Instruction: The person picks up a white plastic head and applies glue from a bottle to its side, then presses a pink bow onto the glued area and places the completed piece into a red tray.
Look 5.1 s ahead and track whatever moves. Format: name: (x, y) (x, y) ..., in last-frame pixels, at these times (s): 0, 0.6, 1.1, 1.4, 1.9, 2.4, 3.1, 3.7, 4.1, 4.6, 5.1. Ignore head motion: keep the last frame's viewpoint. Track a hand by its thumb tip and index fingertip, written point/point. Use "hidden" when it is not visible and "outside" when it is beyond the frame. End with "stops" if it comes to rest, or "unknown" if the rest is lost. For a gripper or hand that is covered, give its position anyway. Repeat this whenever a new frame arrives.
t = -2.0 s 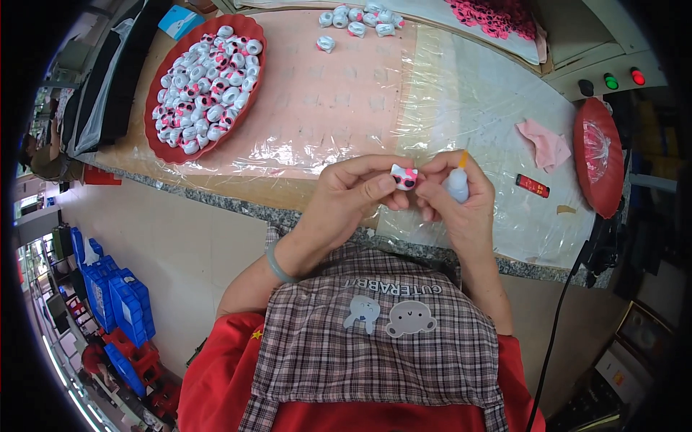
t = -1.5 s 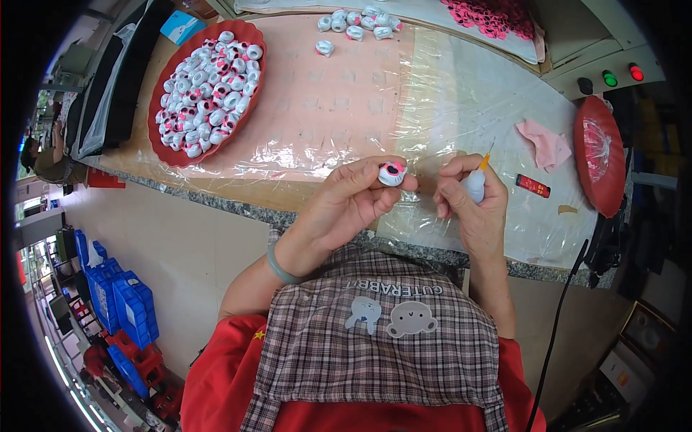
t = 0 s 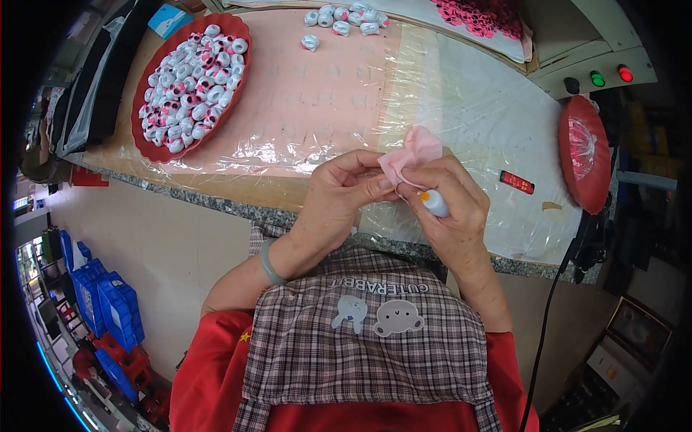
glue bottle with orange nozzle: (435, 202) (524, 181) (436, 194) (527, 170) (564, 159) (495, 171) (470, 173) (469, 178) (462, 184) (460, 182) (456, 183)
pink cloth: (411, 154) (468, 163) (408, 148) (485, 135) (534, 142) stops
white plastic cat head: (309, 42) (309, 42) (309, 42) (309, 42) (309, 42) (336, 80) (383, 156) stops
left hand: (390, 179)/(397, 160) (384, 180)/(395, 157) (393, 183)/(395, 156) (374, 171)/(385, 155) (186, 79)/(176, 52) (306, 62)/(316, 46) (367, 156)/(386, 141) (373, 166)/(381, 149) (370, 165)/(379, 149) unknown
right hand: (411, 188)/(414, 174) (489, 164)/(502, 160) (404, 176)/(418, 163) (500, 140)/(512, 141) (555, 144)/(562, 136) (468, 166)/(481, 139) (458, 178)/(462, 147) (478, 183)/(490, 139) (469, 194)/(490, 145) (460, 191)/(482, 151) (455, 190)/(474, 152)

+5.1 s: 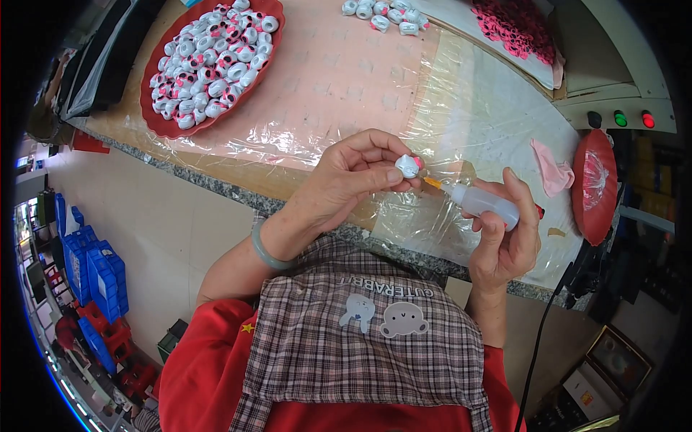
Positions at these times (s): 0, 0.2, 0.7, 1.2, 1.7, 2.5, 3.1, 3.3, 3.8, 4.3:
glue bottle with orange nozzle: (482, 203) (481, 202) (481, 202) (481, 208) (484, 207) (485, 207) (481, 202) (479, 201) (516, 133) (520, 48)

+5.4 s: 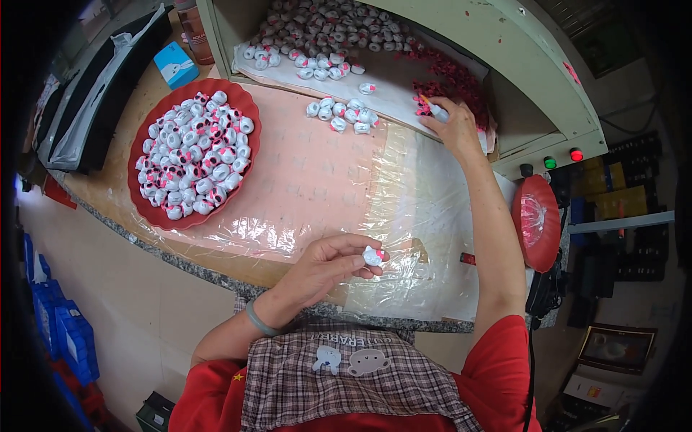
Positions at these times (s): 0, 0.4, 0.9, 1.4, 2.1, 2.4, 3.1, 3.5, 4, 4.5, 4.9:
glue bottle with orange nozzle: (438, 112) (453, 105) (445, 198) (450, 226) (453, 227) (445, 244) (447, 257) (432, 262) (424, 265) (416, 281) (414, 283)
white plastic cat head: (374, 256) (374, 259) (374, 254) (373, 255) (372, 253) (375, 254) (375, 256) (378, 260) (380, 267) stops
bunch of pink plastic bow-shaped glasses: hidden hidden (424, 197) (400, 226) stops
pink plastic bow-shaped glasses: hidden hidden hidden (412, 219) (422, 231) (422, 238) (419, 258) (392, 271) (385, 273) (380, 274) hidden
left hand: (362, 259)/(378, 245) (362, 260)/(379, 247) (362, 257)/(378, 242) (363, 256)/(378, 242) (362, 253)/(377, 240) (363, 255)/(377, 241) (366, 258)/(380, 241) (372, 268)/(382, 247) (373, 274)/(381, 256) (377, 277)/(382, 258) (378, 281)/(384, 262)
right hand: (431, 118)/(436, 102) (442, 111)/(443, 101) (423, 202)/(422, 190) (430, 229)/(433, 221) (427, 227)/(424, 224) (418, 248)/(415, 246) (422, 258)/(420, 253) (401, 271)/(412, 262) (393, 272)/(405, 265) (386, 276)/(401, 271) (385, 279)/(398, 267)

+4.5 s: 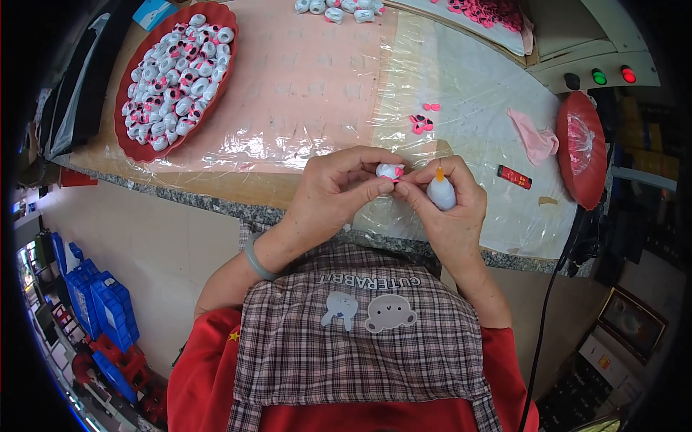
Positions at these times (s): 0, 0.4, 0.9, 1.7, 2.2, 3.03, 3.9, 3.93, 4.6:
glue bottle with orange nozzle: (441, 191) (439, 194) (433, 188) (439, 173) (429, 186) (437, 185) (441, 176) (440, 174) (446, 169)
white plastic cat head: (389, 172) (391, 177) (387, 171) (385, 166) (383, 172) (364, 169) (150, 68) (148, 60) hidden
pink plastic bow-shaped glasses: (395, 180) hidden hidden (387, 176) (379, 171) (364, 160) hidden hidden hidden
left hand: (390, 184)/(396, 160) (391, 189)/(398, 165) (386, 179)/(393, 158) (377, 177)/(386, 148) (381, 180)/(386, 157) (343, 154)/(367, 156) (164, 76)/(154, 53) (161, 73)/(152, 49) (167, 72)/(169, 52)
right hand: (402, 183)/(422, 177) (401, 186)/(418, 172) (395, 179)/(408, 167) (397, 175)/(401, 161) (389, 178)/(402, 167) (397, 180)/(403, 157) (409, 164)/(414, 152) (409, 163)/(414, 151) (415, 160)/(420, 150)

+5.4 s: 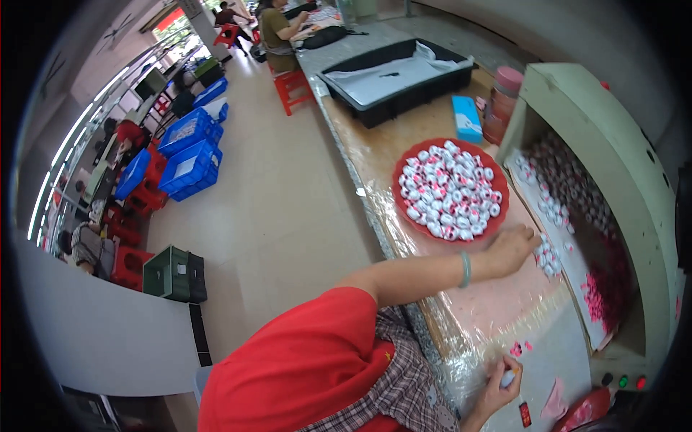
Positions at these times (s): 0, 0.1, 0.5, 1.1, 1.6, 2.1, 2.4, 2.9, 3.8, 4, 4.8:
glue bottle with orange nozzle: (507, 378) (508, 374) (517, 374) (533, 374) (530, 377) (525, 378) (525, 379) (521, 376) stops
white plastic cat head: hidden hidden (507, 312) (501, 332) (498, 338) stops
left hand: (524, 247)/(532, 242) (519, 251)/(529, 243) (502, 320)/(513, 304) (495, 336)/(509, 327) (492, 342)/(506, 332) (491, 342)/(504, 332) (491, 342)/(504, 332) (491, 341)/(504, 333) (491, 338)/(502, 334) stops
right hand: (500, 363)/(503, 360) (500, 361)/(504, 357) (512, 371)/(520, 363) (531, 372)/(550, 363) (535, 382)/(552, 365) (526, 383)/(549, 367) (525, 382)/(548, 367) (522, 380)/(544, 366) (515, 386)/(541, 373) stops

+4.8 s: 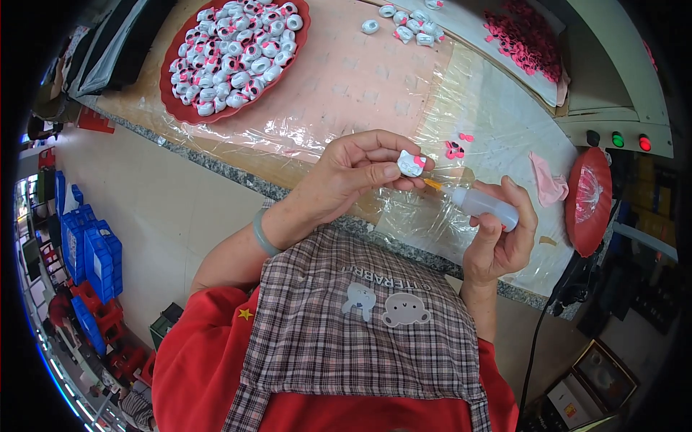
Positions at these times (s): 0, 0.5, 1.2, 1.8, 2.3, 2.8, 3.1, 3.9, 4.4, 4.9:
glue bottle with orange nozzle: (484, 206) (515, 189) (492, 150) (493, 139) (495, 166) (464, 179) (459, 179) (439, 188) (459, 180) (453, 174)
pink plastic bow-shaped glasses: (466, 137) (466, 137) (468, 137) (470, 134) (460, 157) (421, 178) (419, 179) hidden hidden hidden
left hand: (401, 166)/(418, 152) (396, 160)/(412, 147) (392, 159)/(408, 144) (392, 157)/(408, 143) (396, 160)/(412, 144) (404, 178)/(417, 159) (405, 180)/(417, 164) (403, 174)/(408, 163) (416, 183)/(420, 165) (410, 169)/(415, 159)
right hand: (485, 216)/(509, 177) (509, 188)/(525, 177) (479, 145)/(486, 137) (473, 138)/(474, 137) (468, 164)/(467, 156) (431, 182)/(442, 174) (427, 181)/(439, 175) (409, 176)/(423, 167) (431, 175)/(436, 166) (422, 168)/(435, 164)

